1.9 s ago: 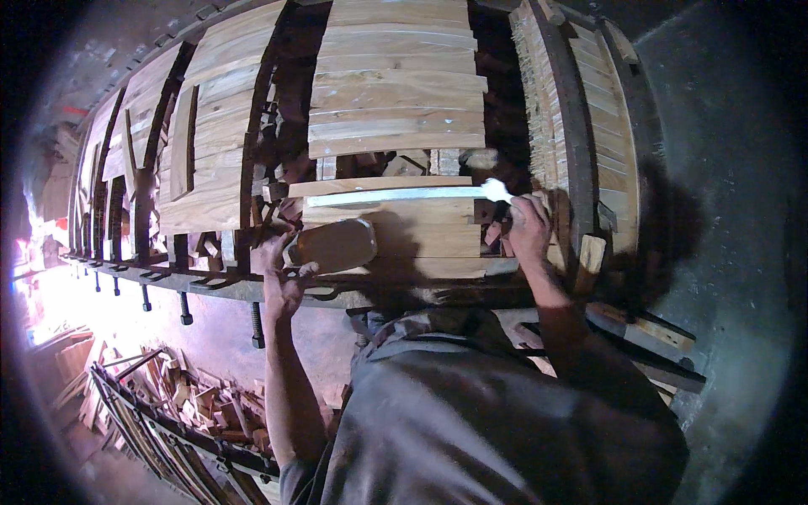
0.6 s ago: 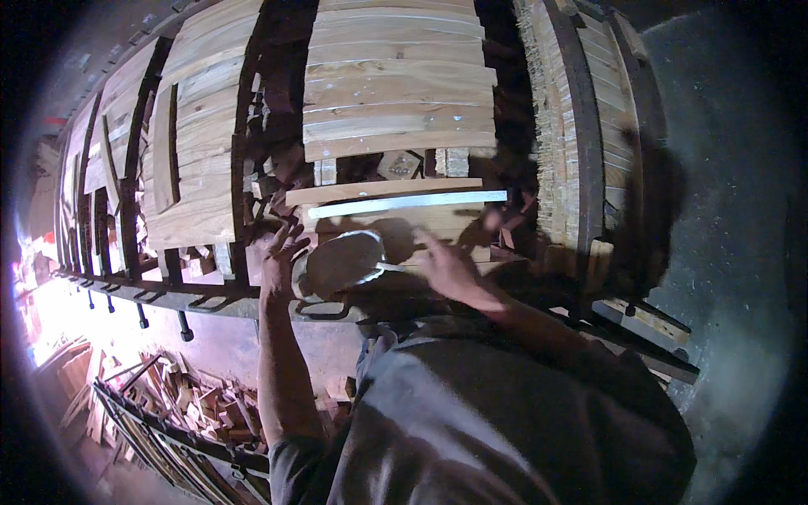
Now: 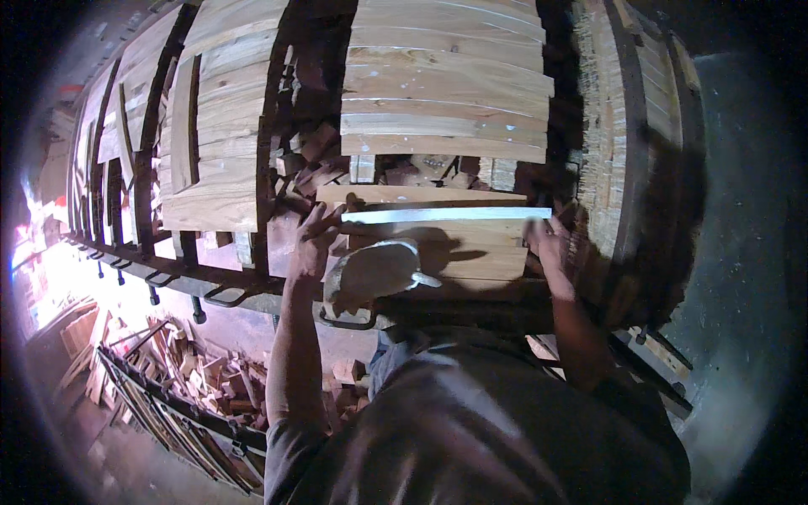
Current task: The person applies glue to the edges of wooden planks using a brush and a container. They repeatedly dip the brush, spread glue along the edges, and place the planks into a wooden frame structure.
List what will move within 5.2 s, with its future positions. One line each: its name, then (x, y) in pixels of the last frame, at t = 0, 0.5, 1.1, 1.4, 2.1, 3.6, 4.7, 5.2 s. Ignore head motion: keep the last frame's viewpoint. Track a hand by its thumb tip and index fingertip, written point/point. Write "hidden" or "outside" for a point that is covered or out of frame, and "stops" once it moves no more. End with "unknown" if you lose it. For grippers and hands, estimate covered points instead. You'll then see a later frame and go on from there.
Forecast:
glue brush: (425, 279) (425, 279) (425, 279) (425, 279) (425, 279) (425, 279) (419, 279) (428, 241)
pale wooden plank: (447, 218) (437, 172) (441, 156) stops
long narrow wooden plank: (420, 194) (420, 194) (429, 197) (430, 197) (424, 200) (443, 168) stops
left hand: (335, 232)/(323, 204) (328, 177)/(311, 151) (322, 186)/(314, 156) (314, 186)/(318, 167) (324, 198)/(319, 183) (335, 168)/(339, 160) (318, 279)/(286, 281) (322, 283)/(295, 277)
right hand: (537, 219)/(540, 216) (538, 186)/(544, 184) (532, 192)/(537, 184) (527, 196)/(533, 184) (525, 212)/(528, 208) (550, 178)/(552, 175) (434, 290)/(422, 283) (445, 225)/(439, 232)

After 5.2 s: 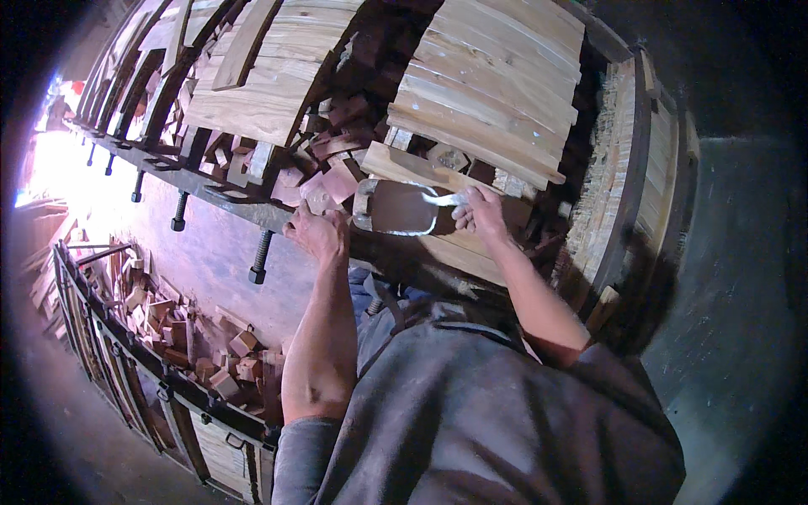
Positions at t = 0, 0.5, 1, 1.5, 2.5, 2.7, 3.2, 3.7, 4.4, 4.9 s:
glue brush: (447, 199) (458, 215) (436, 111) (446, 118) (553, 174) (563, 180) (575, 180) (493, 139) (398, 99) (490, 144)
left hand: (328, 215)/(302, 203) (329, 215)/(308, 202) (331, 215)/(313, 205) (330, 221)/(312, 209) (312, 216)/(297, 207) (315, 216)/(301, 205) (310, 221)/(300, 210) (318, 218)/(304, 209) (324, 217)/(312, 206) (319, 222)/(307, 209)
right hand: (467, 188)/(458, 195) (499, 199)/(488, 206) (463, 103)/(462, 109) (466, 113)/(470, 113) (564, 173)/(567, 172) (576, 180)/(578, 178) (588, 187)/(590, 182) (504, 140)/(508, 134) (408, 102)/(408, 93) (508, 157)/(509, 147)

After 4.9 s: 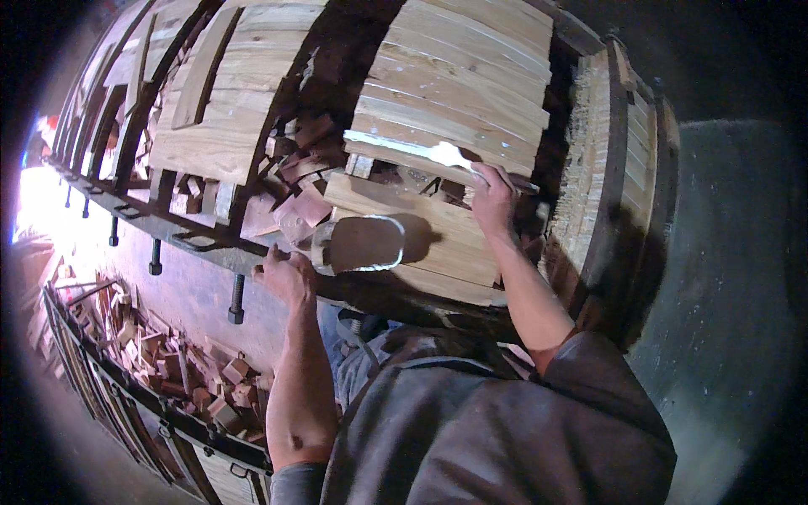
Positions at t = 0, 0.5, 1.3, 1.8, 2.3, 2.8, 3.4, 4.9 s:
glue brush: (457, 160) (567, 207) (371, 131) (421, 157) (560, 209) (391, 264) (404, 261) (404, 261)
long narrow wooden plank: (438, 160) (438, 160) (438, 160) (438, 160) (438, 160) (438, 160) (444, 162) (426, 182)
right hand: (475, 177)/(476, 166) (573, 222)/(576, 212) (390, 143)/(386, 131) (437, 177)/(437, 162) (573, 226)/(574, 220) (396, 260)/(398, 230) (527, 199)/(534, 185) (509, 209)/(506, 208)

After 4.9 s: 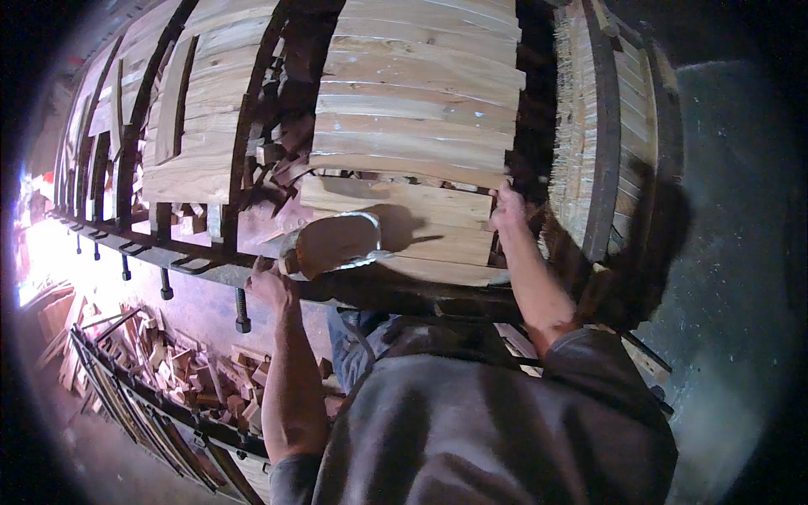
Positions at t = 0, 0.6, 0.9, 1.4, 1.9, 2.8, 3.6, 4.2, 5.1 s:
cut plastic glue container: (335, 244) (335, 244) (335, 244) (332, 242) (341, 253) (342, 253) (384, 123) (379, 113) (379, 113)
glue brush: (376, 255) (376, 255) (376, 255) (376, 255) (381, 252) (394, 215) (439, 140) (369, 172) (361, 209)
left hand: (280, 264)/(266, 259) (281, 260)/(266, 253) (282, 260)/(266, 252) (310, 266)/(266, 236) (332, 282)/(301, 243) (336, 288)/(295, 238) (355, 121)/(360, 82) (266, 278)/(242, 291) (269, 254)/(241, 287)
right hand: (503, 181)/(499, 179) (486, 210)/(485, 202) (495, 216)/(494, 204) (469, 225)/(457, 204) (384, 255)/(383, 252) (424, 199)/(417, 203) (461, 141)/(451, 143) (417, 162)/(407, 163) (391, 205)/(387, 198)

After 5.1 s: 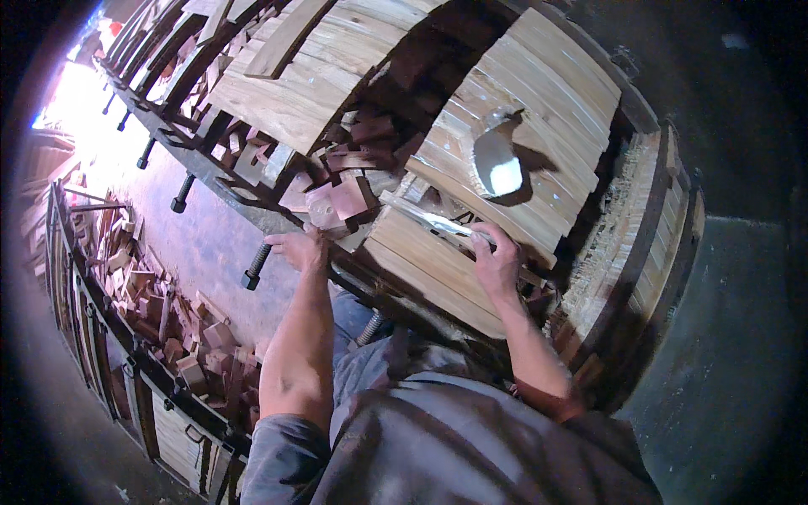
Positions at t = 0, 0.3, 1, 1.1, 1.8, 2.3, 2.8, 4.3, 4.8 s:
glue brush: (457, 229) (492, 252) (555, 293) (559, 295) (471, 239) (392, 197) (398, 193) (566, 289) (558, 289)
left hand: (311, 225)/(264, 243) (308, 222)/(262, 238) (332, 241)/(285, 235) (330, 242)/(286, 235) (337, 244)/(294, 236) (336, 248)/(300, 237) (336, 249)/(302, 237) (325, 246)/(291, 233) (326, 243)/(292, 234)
right hand: (477, 238)/(475, 230) (506, 259)/(506, 251) (562, 297)/(563, 292) (566, 299)/(566, 296) (487, 240)/(488, 236) (406, 193)/(408, 187) (424, 200)/(422, 191) (567, 311)/(566, 305) (566, 311)/(565, 300)

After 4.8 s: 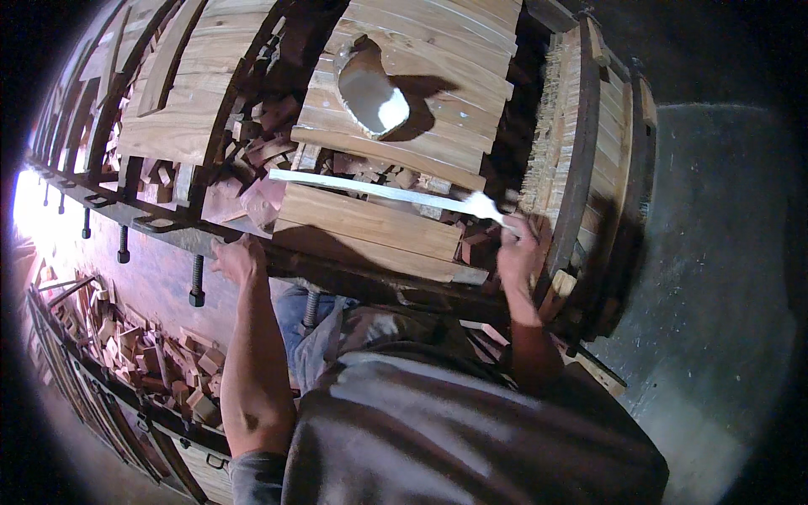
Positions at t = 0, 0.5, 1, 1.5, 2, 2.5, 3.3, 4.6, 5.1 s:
glue brush: (489, 211) (394, 192) (278, 159) (384, 114) (389, 125) stops
left hand: (244, 239)/(214, 242) (250, 236)/(218, 244) (249, 241)/(219, 242) (249, 241)/(221, 241) (251, 239)/(221, 242) (248, 238)/(222, 239) (276, 202)/(246, 178) (293, 173)/(271, 148) (292, 169)/(278, 148)
right hand: (507, 233)/(502, 220) (416, 214)/(405, 204) (307, 173)/(300, 157) (407, 134)/(402, 118) (468, 170)/(470, 152) (467, 177)/(467, 163) (463, 223)/(465, 211) stops

